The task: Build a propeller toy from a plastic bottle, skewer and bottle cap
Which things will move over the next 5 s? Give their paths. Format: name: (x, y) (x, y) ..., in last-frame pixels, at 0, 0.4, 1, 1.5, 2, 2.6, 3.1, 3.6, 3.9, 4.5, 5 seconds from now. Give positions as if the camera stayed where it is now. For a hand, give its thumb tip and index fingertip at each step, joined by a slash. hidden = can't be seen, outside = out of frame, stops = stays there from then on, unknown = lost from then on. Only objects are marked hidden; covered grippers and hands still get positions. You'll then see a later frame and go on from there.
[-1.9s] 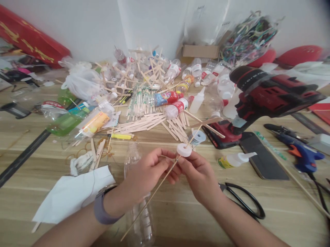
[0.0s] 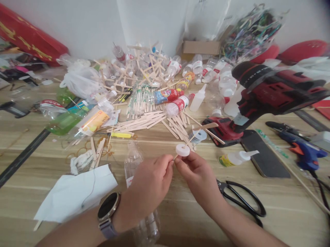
wooden skewer with stick propeller and white cap: (176, 158) (176, 154) (175, 155) (175, 155) (176, 154) (174, 158) (166, 160) (164, 166) (167, 167) (165, 163) (149, 140)
left hand: (169, 162)/(172, 166) (171, 158)/(172, 172) (167, 159)/(168, 169) (168, 160)/(170, 162) (169, 162)/(174, 161) (173, 158)/(168, 169) (168, 158)/(162, 170) (173, 159)/(165, 170) (176, 160)/(172, 171) (173, 157)/(171, 169) (154, 132)/(160, 144)
right hand: (174, 160)/(177, 165) (172, 156)/(171, 158) (172, 157)/(172, 160) (172, 156)/(174, 162) (173, 156)/(174, 161) (171, 158)/(171, 163) unknown

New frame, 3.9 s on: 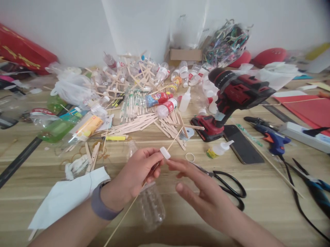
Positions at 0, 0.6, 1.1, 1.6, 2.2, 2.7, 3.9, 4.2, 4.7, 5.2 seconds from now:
wooden skewer with stick propeller and white cap: (159, 161) (157, 157) (141, 137) (126, 118) (111, 103) (134, 133) (146, 155) (159, 157) (168, 158) (171, 161)
clear plastic bottle with red and white label: (147, 187) (147, 187) (147, 187) (152, 199) (159, 200) (159, 200) (172, 188) (166, 193) stops
left hand: (167, 153)/(163, 163) (163, 150)/(162, 161) (146, 130)/(151, 140) (131, 109)/(137, 118) (110, 94)/(106, 91) (139, 122)/(143, 126) (158, 148)/(154, 158) (167, 152)/(159, 164) (173, 156)/(170, 164) (173, 159)/(172, 163)
right hand: (177, 181)/(168, 163) (215, 157)/(211, 154) (147, 164)/(140, 147) (135, 159)/(133, 165) (142, 160)/(137, 165) (134, 153)/(129, 148) (155, 155)/(156, 140) (183, 135)/(174, 139) (175, 159)/(167, 155) (178, 160)/(174, 164)

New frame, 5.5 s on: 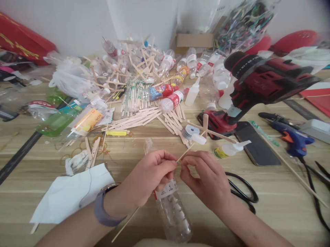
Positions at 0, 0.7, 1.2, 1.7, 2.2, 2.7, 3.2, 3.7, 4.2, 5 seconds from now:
wooden skewer with stick propeller and white cap: (176, 163) (179, 165) (181, 164) (181, 164) (182, 167) (183, 165) (179, 162) (178, 161) (180, 162) (181, 166)
left hand: (179, 162)/(176, 165) (182, 165)/(181, 168) (182, 163)/(181, 166) (181, 164)/(181, 166) (181, 166)/(181, 171) (182, 164)/(179, 173) (183, 159)/(175, 172) (181, 158)/(175, 166) (182, 159)/(175, 168) (183, 166)/(180, 171)
right hand: (186, 162)/(182, 168) (187, 163)/(183, 169) (180, 165)/(182, 170) stops

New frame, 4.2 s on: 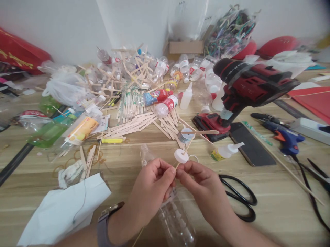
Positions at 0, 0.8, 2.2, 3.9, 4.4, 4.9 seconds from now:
glue bottle with yellow label: (224, 152) (224, 152) (224, 152) hidden (225, 178) (223, 180)
left hand: (177, 165)/(172, 174) (179, 173)/(176, 178) (175, 166)/(167, 180) (178, 169)/(174, 182) (179, 168)/(176, 181) (180, 167)/(177, 180)
right hand: (175, 170)/(177, 178) (176, 172)/(179, 180) (208, 177)/(208, 185) unknown

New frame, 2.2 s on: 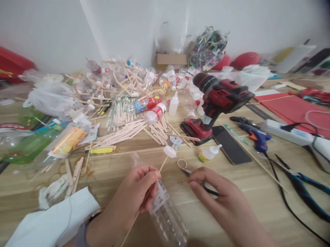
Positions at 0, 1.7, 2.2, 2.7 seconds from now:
glue bottle with yellow label: (208, 154) hidden (203, 179) (201, 180)
left hand: (163, 171)/(156, 186) (165, 174)/(163, 187) (166, 173)/(164, 186) (167, 172)/(165, 185)

